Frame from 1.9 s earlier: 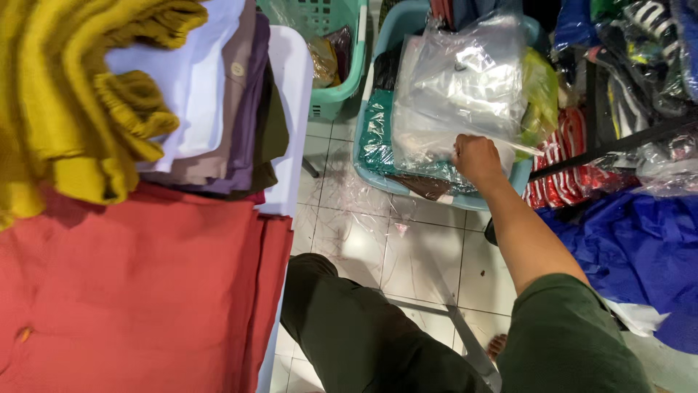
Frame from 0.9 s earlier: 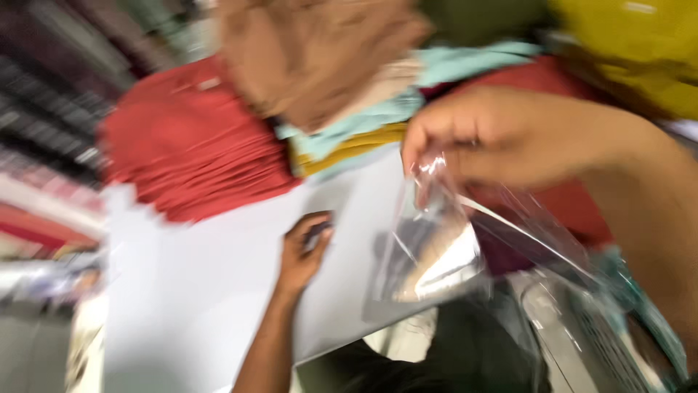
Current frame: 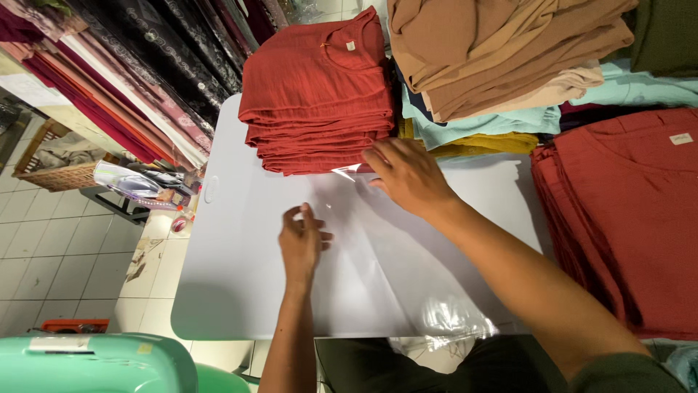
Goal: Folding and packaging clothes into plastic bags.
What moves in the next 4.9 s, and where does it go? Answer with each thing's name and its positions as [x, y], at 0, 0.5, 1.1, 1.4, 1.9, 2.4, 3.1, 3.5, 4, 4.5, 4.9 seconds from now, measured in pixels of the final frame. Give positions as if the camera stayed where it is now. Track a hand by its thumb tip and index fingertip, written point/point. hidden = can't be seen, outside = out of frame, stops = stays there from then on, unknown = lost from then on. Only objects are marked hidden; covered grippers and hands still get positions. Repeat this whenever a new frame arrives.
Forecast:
clear plastic bag: [409, 262] [404, 265] [409, 258] [403, 259] [413, 268] [433, 269] [433, 269] [433, 269] [423, 262] [414, 257] [415, 261]
left hand: [305, 203]/[304, 210] [378, 242]/[354, 198] [376, 231]/[358, 188] [372, 228]/[356, 189] [379, 232]/[363, 185] [568, 246]/[560, 252] [578, 237]/[558, 249] [557, 196]/[521, 213] [426, 216]/[409, 209] [392, 222]/[366, 190] [398, 222]/[370, 189]
right hand: [374, 183]/[365, 156] [402, 240]/[415, 183] [422, 220]/[430, 171] [429, 200]/[432, 170] [464, 215]/[464, 190] outside outside [600, 319]/[555, 289] [444, 228]/[445, 200] [432, 206]/[436, 178] [447, 214]/[449, 181]

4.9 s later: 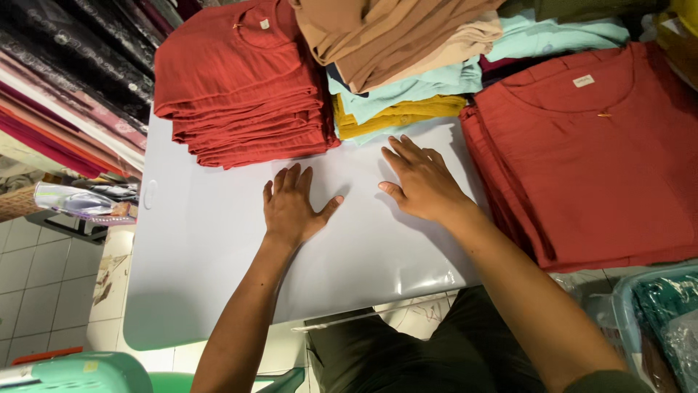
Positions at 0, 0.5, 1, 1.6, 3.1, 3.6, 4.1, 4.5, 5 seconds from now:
clear plastic bag: [365, 235] [365, 244] [361, 226] [361, 226] [361, 226] [361, 226] [328, 231] [285, 237] [273, 241]
folded red shirt: [594, 158] [594, 158] [582, 156] [577, 157] [586, 148] [567, 139] [551, 130] [410, 184] [380, 187]
left hand: [340, 199]/[311, 171] [380, 173]/[357, 151] [579, 255]/[607, 219] [528, 221]/[506, 206] [651, 80]/[606, 99] [522, 82]/[534, 101] [335, 263]/[326, 224] [310, 240]/[278, 218] [321, 338]/[296, 279]
right hand: [385, 184]/[384, 152] [605, 172]/[586, 141] outside outside [617, 72]/[613, 78] [591, 125]/[574, 102] [569, 124]/[547, 89] [423, 185]/[406, 173] [392, 188]/[371, 165]

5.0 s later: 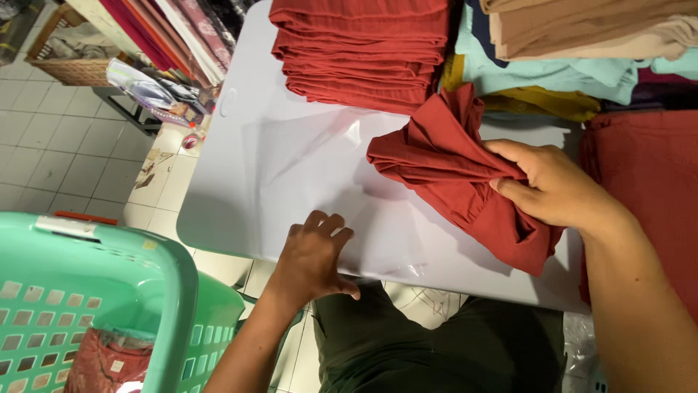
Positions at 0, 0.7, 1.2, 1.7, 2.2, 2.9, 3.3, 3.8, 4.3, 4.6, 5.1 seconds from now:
clear plastic bag: [338, 191] [314, 168] [292, 171] [319, 189] [318, 183] [340, 136] [335, 112] [342, 122] [330, 136] [324, 134] [315, 139]
folded red shirt: [464, 175] [442, 139] [431, 154] [411, 184] [435, 214] [425, 213] [386, 184] [377, 152] [368, 159] [345, 175] [335, 170]
left hand: [355, 299]/[349, 236] [339, 218]/[348, 211] [358, 222]/[345, 179] [350, 216]/[327, 217] [333, 187]/[330, 158] [336, 197]/[377, 160] [371, 180]/[399, 153] [293, 170]/[307, 184] [304, 188]/[316, 211] [313, 180]/[319, 189] [303, 185]/[307, 185]
right hand: [494, 181]/[476, 149] [477, 150]/[470, 109] [475, 175]/[465, 135] [472, 201]/[442, 174] [490, 212]/[425, 213] [441, 196]/[406, 178] [414, 198]/[389, 173] [418, 164]/[398, 124] [405, 171]/[389, 130] [377, 195]/[358, 153] [366, 187]/[350, 150]

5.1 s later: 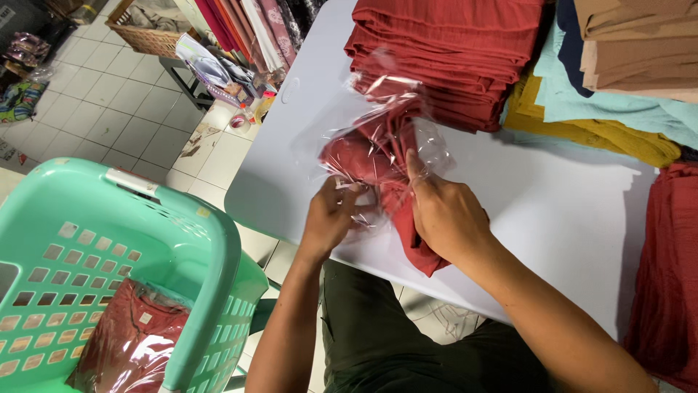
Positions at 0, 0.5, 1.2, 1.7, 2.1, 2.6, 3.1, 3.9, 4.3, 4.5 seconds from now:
clear plastic bag: [376, 142] [368, 155] [378, 174] [381, 176] [389, 175] [379, 173] [370, 172] [351, 167] [352, 160] [355, 160]
folded red shirt: [390, 175] [391, 177] [400, 200] [400, 200] [403, 200] [397, 193] [384, 187] [354, 180] [357, 177] [362, 180]
left hand: [356, 184]/[358, 185] [343, 180]/[345, 172] [338, 181]/[307, 157] [328, 182]/[298, 163] [332, 175]/[312, 161] [312, 182]/[299, 169] [314, 177]/[294, 171] [307, 173]/[272, 154] [400, 228]/[400, 220] [415, 214]/[411, 184]
right hand: [419, 197]/[410, 158] [423, 192]/[416, 151] [418, 215]/[407, 201] [380, 207]/[396, 145] [375, 188]/[398, 137] [321, 188]/[313, 164] [314, 179]/[312, 149] [365, 195]/[380, 149] [400, 198]/[398, 189] [424, 178]/[438, 150]

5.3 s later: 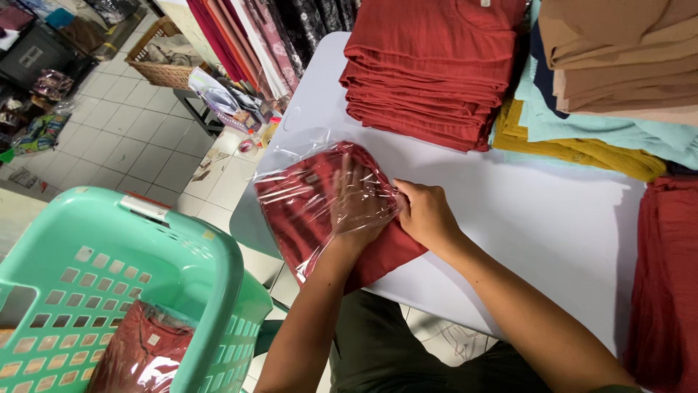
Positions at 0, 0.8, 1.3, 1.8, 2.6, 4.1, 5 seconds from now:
clear plastic bag: [325, 196] [327, 182] [332, 180] [329, 180] [333, 182] [327, 175] [321, 176]
folded red shirt: [336, 216] [332, 201] [336, 199] [333, 199] [335, 198] [329, 189] [324, 189]
left hand: [392, 199]/[374, 172] [383, 172]/[372, 144] [385, 166]/[381, 138] [380, 162]/[383, 134] [379, 183]/[367, 151] [374, 213]/[382, 185] [286, 245]/[283, 238]
right hand: [400, 195]/[389, 182] [408, 201]/[391, 188] [413, 205]/[394, 193] [408, 204]/[392, 193] [408, 216]/[407, 210] [406, 202]/[395, 194] [318, 262]/[300, 238]

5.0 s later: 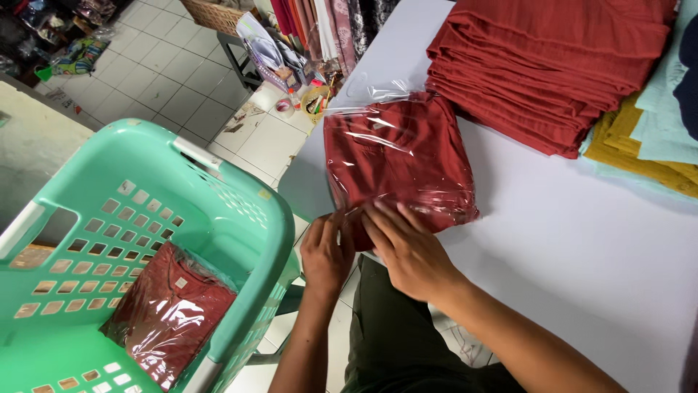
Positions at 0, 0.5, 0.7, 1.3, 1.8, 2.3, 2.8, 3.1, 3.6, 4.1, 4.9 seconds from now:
clear plastic bag: [398, 155] [397, 153] [398, 153] [407, 178] [401, 173] [404, 179] [421, 189] [422, 185] [423, 187] [418, 185] [408, 179]
folded red shirt: [398, 169] [398, 169] [401, 172] [409, 190] [401, 184] [404, 183] [420, 197] [419, 193] [420, 192] [418, 191] [407, 183]
left hand: [344, 220]/[344, 213] [345, 218]/[346, 207] [342, 223]/[345, 211] [361, 264]/[360, 255] [354, 235]/[351, 230] [346, 212]/[343, 212] [352, 172]/[350, 185] [359, 156]/[351, 169] [356, 160]/[358, 177] [346, 177]/[346, 194] [337, 169]/[332, 170]
right hand: [378, 246]/[364, 217] [374, 237]/[360, 191] [358, 189]/[349, 158] [353, 201]/[355, 158] [338, 181]/[338, 142] [404, 169]/[433, 134] [411, 187]/[448, 145] [404, 170]/[448, 116] [401, 170]/[453, 118] [357, 189]/[348, 162] [428, 243]/[444, 192]

